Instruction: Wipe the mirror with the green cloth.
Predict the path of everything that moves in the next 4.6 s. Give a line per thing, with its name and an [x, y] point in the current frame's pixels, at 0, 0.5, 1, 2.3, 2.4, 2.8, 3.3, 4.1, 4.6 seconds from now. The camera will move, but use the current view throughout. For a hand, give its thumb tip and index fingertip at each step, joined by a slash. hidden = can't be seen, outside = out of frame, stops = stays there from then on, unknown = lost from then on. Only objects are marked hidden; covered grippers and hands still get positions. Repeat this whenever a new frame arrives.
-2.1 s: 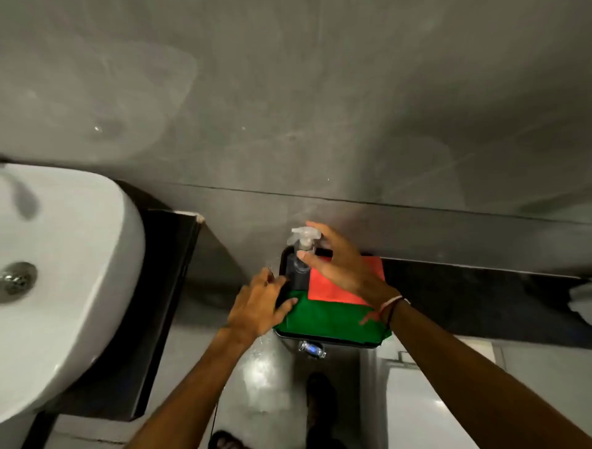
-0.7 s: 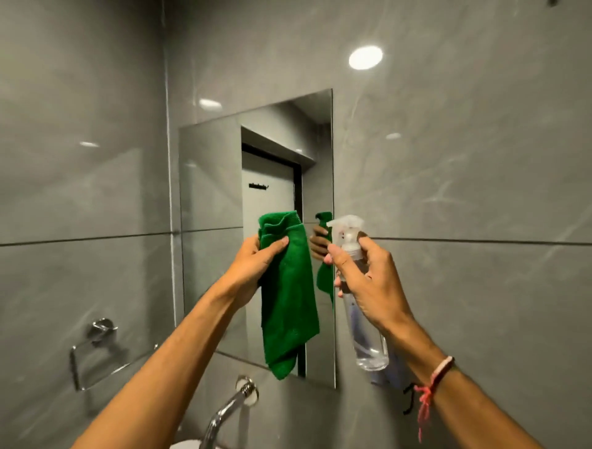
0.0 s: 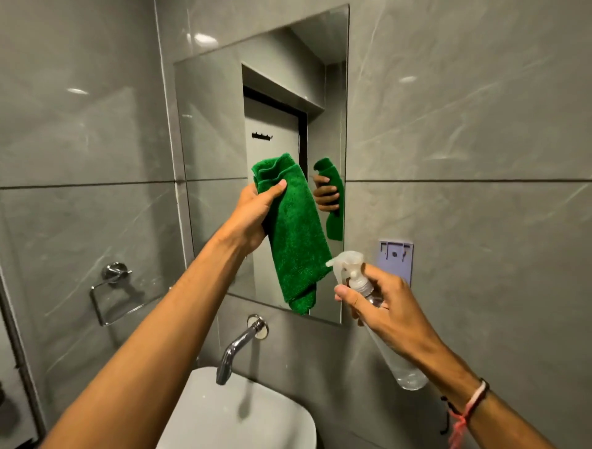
green cloth: [294, 233] [359, 363] outside [284, 231] [287, 234] [281, 12] [305, 15] [221, 285] [262, 107]
clear spray bottle: [379, 322] outside outside hidden hidden hidden hidden hidden hidden
left hand: [289, 184]/[293, 183] [355, 326]/[356, 320] [391, 438]/[396, 432] [253, 207]/[298, 197] [252, 205]/[301, 192] outside [310, 15]/outside [219, 281]/[206, 286] [272, 110]/[255, 95]
right hand: [337, 285]/[339, 283] outside/[410, 445] outside [298, 180]/[311, 172] [311, 160]/[327, 151] [375, 110]/[404, 47] [356, 96]/[369, 48] [346, 91]/[360, 44] [363, 95]/[370, 47]

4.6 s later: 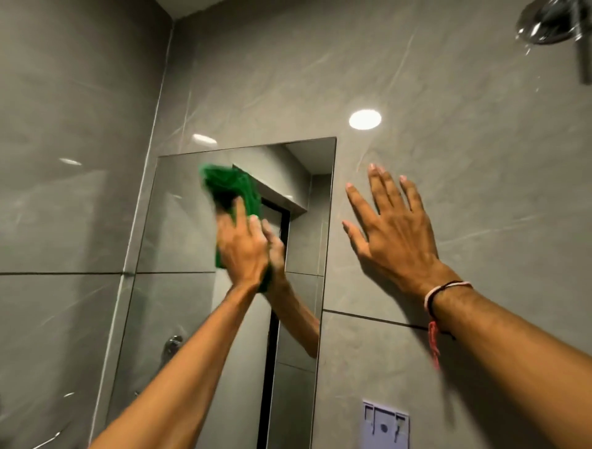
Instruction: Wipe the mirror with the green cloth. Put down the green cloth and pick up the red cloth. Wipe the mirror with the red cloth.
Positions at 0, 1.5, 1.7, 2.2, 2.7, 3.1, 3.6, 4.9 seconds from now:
green cloth: [238, 215] [387, 301] [433, 338] outside hidden hidden hidden hidden
left hand: [249, 219]/[233, 201] [384, 340]/[342, 283] [401, 360]/[382, 333] outside unknown
right hand: [347, 221]/[355, 178] [396, 286]/[395, 277] [472, 311]/[469, 291] outside unknown

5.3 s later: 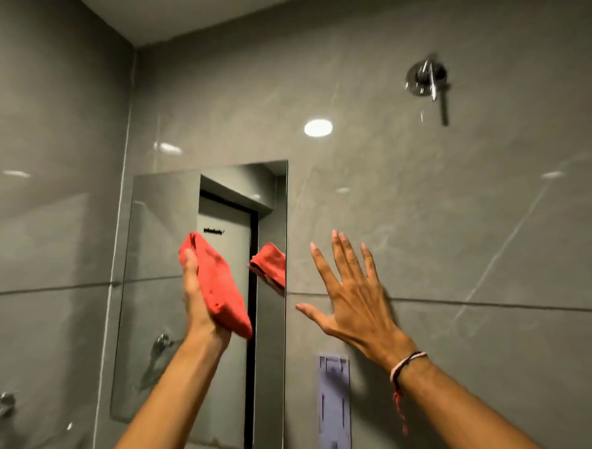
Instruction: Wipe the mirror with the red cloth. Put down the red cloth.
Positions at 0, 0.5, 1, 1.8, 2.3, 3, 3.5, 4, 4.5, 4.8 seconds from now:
red cloth: [217, 285] [269, 199] [227, 177] [147, 387] [275, 221] [243, 401] [318, 201] [337, 208] [424, 249] [496, 417]
left hand: [191, 244]/[200, 243] [288, 198]/[272, 173] [234, 165]/[229, 149] [137, 379]/[124, 377] [289, 232]/[289, 208] [261, 390]/[243, 379] [333, 208]/[320, 182] [328, 232]/[301, 203] [396, 278]/[404, 276] [456, 425]/[453, 409]
right hand: [298, 304]/[317, 245] [308, 248]/[323, 199] [291, 230]/[295, 199] [287, 226]/[293, 195] [326, 218]/[327, 191] [307, 258]/[306, 231] [335, 197]/[341, 196] [347, 202]/[345, 201] [448, 240]/[441, 236] [526, 422]/[516, 402]

